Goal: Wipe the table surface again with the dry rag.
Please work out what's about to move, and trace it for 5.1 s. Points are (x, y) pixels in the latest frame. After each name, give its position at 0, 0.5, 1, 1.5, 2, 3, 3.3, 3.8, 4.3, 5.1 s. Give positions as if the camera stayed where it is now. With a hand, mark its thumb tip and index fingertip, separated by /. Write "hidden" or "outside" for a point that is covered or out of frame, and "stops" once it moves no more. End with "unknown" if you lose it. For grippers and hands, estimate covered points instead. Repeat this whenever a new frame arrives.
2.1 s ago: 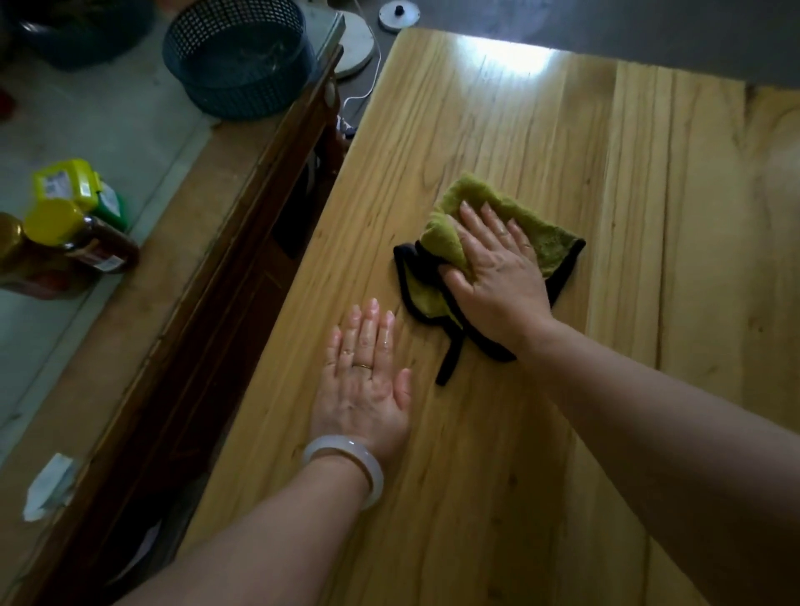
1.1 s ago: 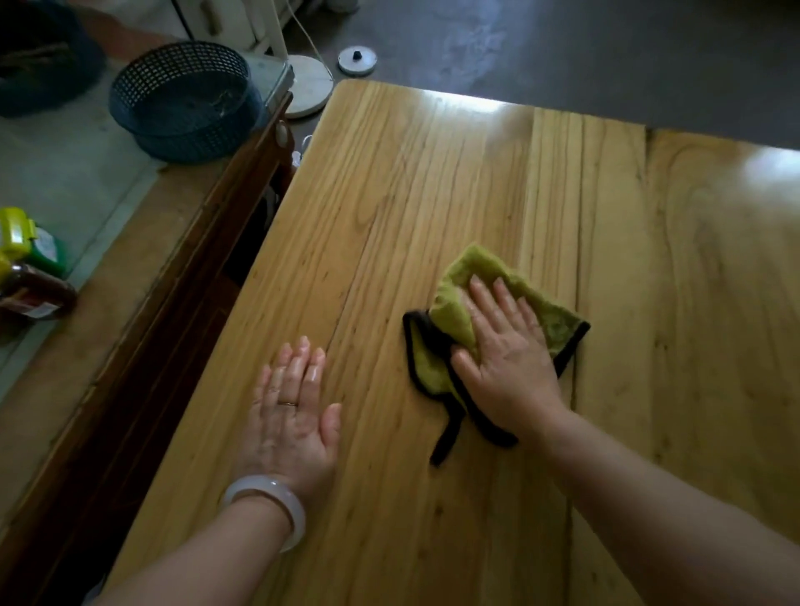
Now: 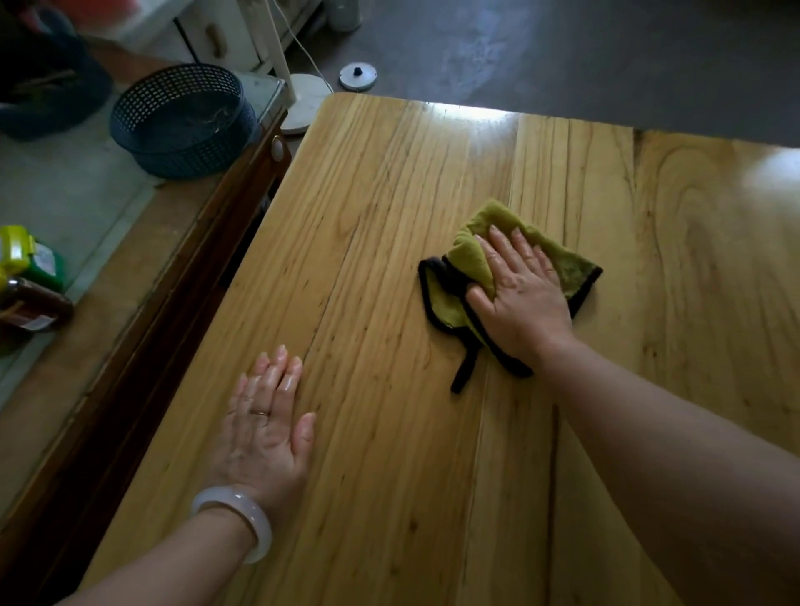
yellow-green rag with black trim: (505, 282) (518, 326) (450, 227) (520, 199) (651, 253) (668, 309) (724, 310) (707, 283) (738, 221) (745, 446)
left hand: (308, 415)/(296, 363) (403, 275)/(389, 228) (417, 275)/(384, 234) (420, 274)/(391, 232) (415, 277)/(390, 237) (423, 270)/(405, 237) (610, 267)/(592, 220) (621, 269)/(595, 224) (628, 274)/(600, 223) (611, 273)/(591, 229)
right hand: (471, 284)/(482, 234) (487, 325)/(491, 268) (418, 219)/(421, 178) (489, 189)/(502, 152) (618, 238)/(649, 201) (637, 297)/(653, 247) (693, 294)/(714, 247) (677, 267)/(671, 221) (709, 201)/(737, 168) (699, 436)/(725, 380)

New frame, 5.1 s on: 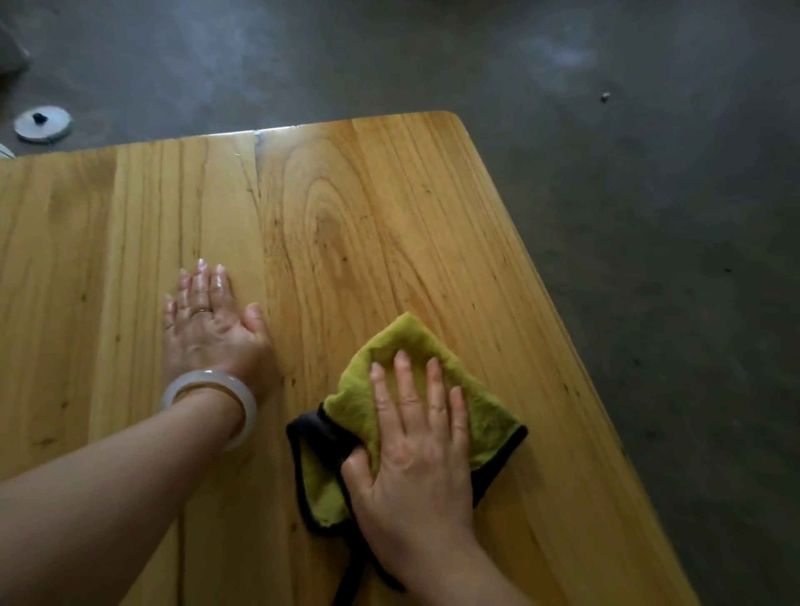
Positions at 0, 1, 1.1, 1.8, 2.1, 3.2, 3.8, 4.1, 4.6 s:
yellow-green rag with black trim: (400, 437) (428, 527) (391, 561) (342, 415) outside (379, 514) outside (413, 532) (495, 553)
left hand: (247, 303)/(209, 262) (246, 304)/(209, 265) (248, 302)/(216, 265) outside/(131, 517) outside/(137, 512) (148, 605)/(129, 514) stops
right hand: (351, 454)/(377, 372) (373, 537)/(407, 440) (336, 580)/(368, 471) (291, 419)/(313, 347) outside/(228, 533) (328, 525)/(359, 432) outside (364, 546)/(392, 440) (447, 555)/(481, 461)

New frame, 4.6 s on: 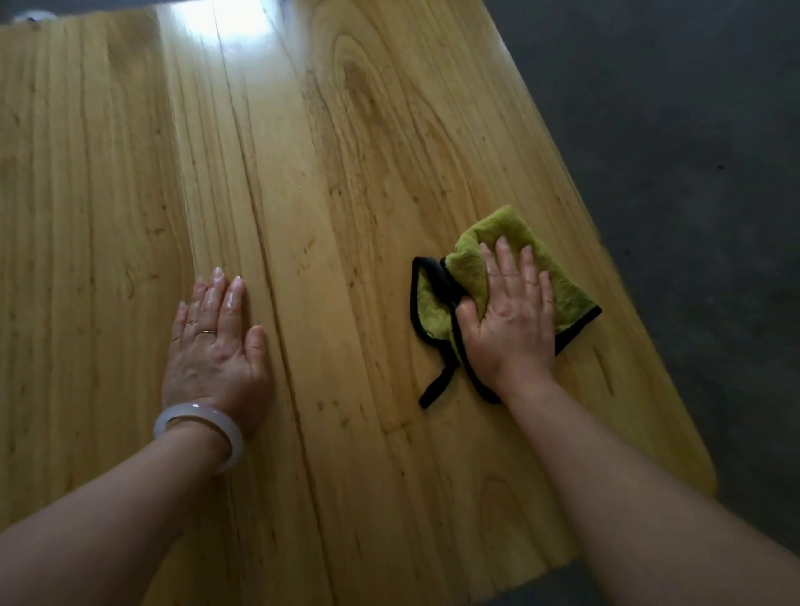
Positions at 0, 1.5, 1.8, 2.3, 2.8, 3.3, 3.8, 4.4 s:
yellow-green rag with black trim: (500, 300) (629, 374) (642, 431) (559, 478) (386, 451) (340, 444) (215, 429) (299, 499)
left hand: (256, 326)/(233, 278) (258, 326)/(235, 278) (257, 322)/(231, 277) (254, 321)/(230, 276) (326, 392)/(327, 331) (402, 421)/(367, 361) (277, 402)/(253, 344) (372, 508)/(367, 434)
right hand: (466, 298)/(490, 243) (600, 362)/(635, 318) (611, 412)/(654, 373) (523, 456)/(572, 414) (321, 446)/(377, 383) (448, 323)/(440, 280) (418, 316)/(441, 265) (417, 317)/(442, 265)

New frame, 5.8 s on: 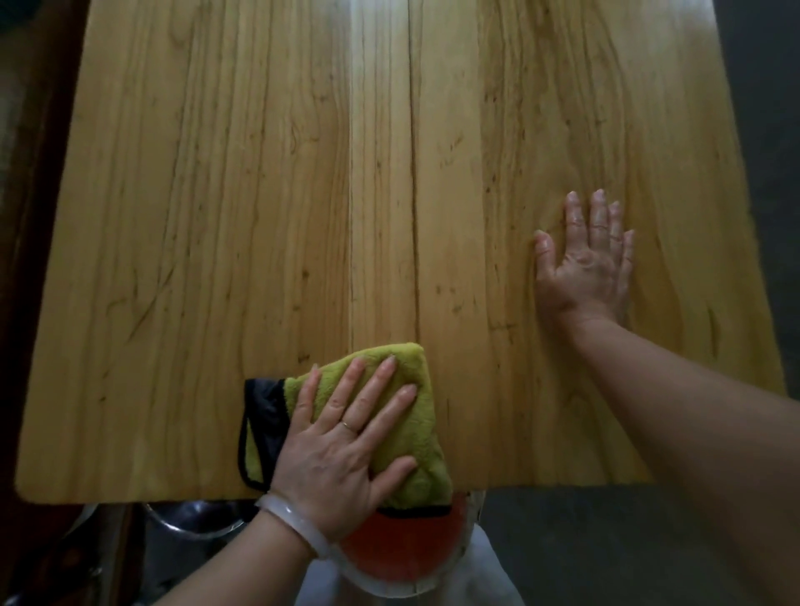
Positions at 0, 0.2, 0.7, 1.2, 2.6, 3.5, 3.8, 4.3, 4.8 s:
yellow-green rag with black trim: (350, 435) (326, 411) (299, 359) (147, 411) (209, 352) (228, 271) (201, 198) (210, 183) (173, 125)
left hand: (409, 457)/(403, 385) (389, 406)/(363, 347) (357, 348)/(338, 290) (192, 366)/(147, 332) (271, 341)/(263, 283) (286, 274)/(287, 213) (251, 172)/(237, 120) (262, 176)/(259, 120) (208, 78)/(167, 49)
right hand: (543, 234)/(578, 195) (543, 232)/(578, 193) (385, 240)/(405, 197) (374, 247)/(397, 203) (369, 248)/(398, 206) stops

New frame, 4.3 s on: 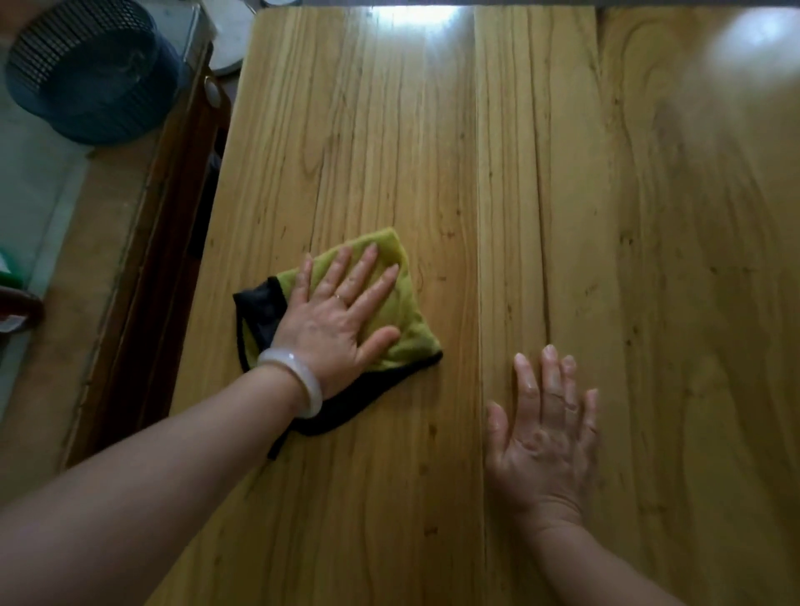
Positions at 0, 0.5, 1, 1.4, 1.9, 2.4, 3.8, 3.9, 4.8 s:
yellow-green rag with black trim: (340, 327) (297, 253) (428, 320) (423, 290) (516, 278) (481, 310) (417, 113) (426, 116) (431, 82)
left hand: (394, 324)/(390, 261) (338, 213)/(298, 181) (491, 328)/(492, 265) (482, 265)/(462, 210) (576, 280)/(582, 222) (540, 275)/(537, 240) (368, 182)/(330, 148) (365, 183)/(332, 147) (359, 184)/(328, 149)
right hand: (498, 406)/(528, 357) (500, 404)/(529, 356) (498, 408)/(525, 362) (495, 405)/(519, 360) (495, 405)/(518, 361) (568, 305)/(552, 287) (376, 97)/(385, 58) (396, 90)/(408, 51) (450, 64)/(432, 61)

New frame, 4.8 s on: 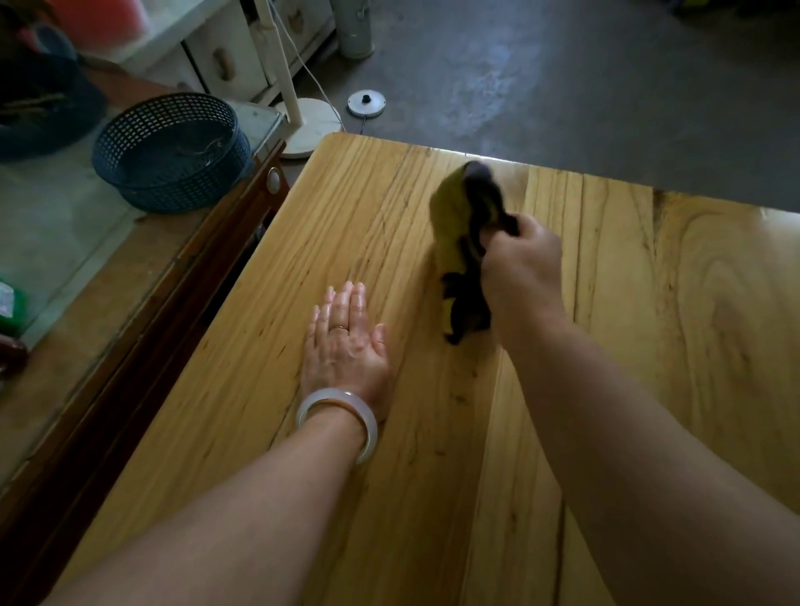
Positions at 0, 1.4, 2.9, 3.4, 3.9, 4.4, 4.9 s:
yellow-green rag with black trim: (469, 244) (531, 231) (749, 388) (730, 505) (757, 340) outside outside
left hand: (374, 319)/(352, 276) (380, 323)/(357, 281) (370, 324)/(357, 289) (533, 353)/(535, 297) (616, 363)/(589, 311) (631, 369)/(592, 313) (623, 372)/(588, 319)
right hand: (492, 232)/(474, 225) (483, 216)/(500, 184) (699, 366)/(715, 315) (675, 490)/(681, 418) (715, 322)/(728, 276) outside outside

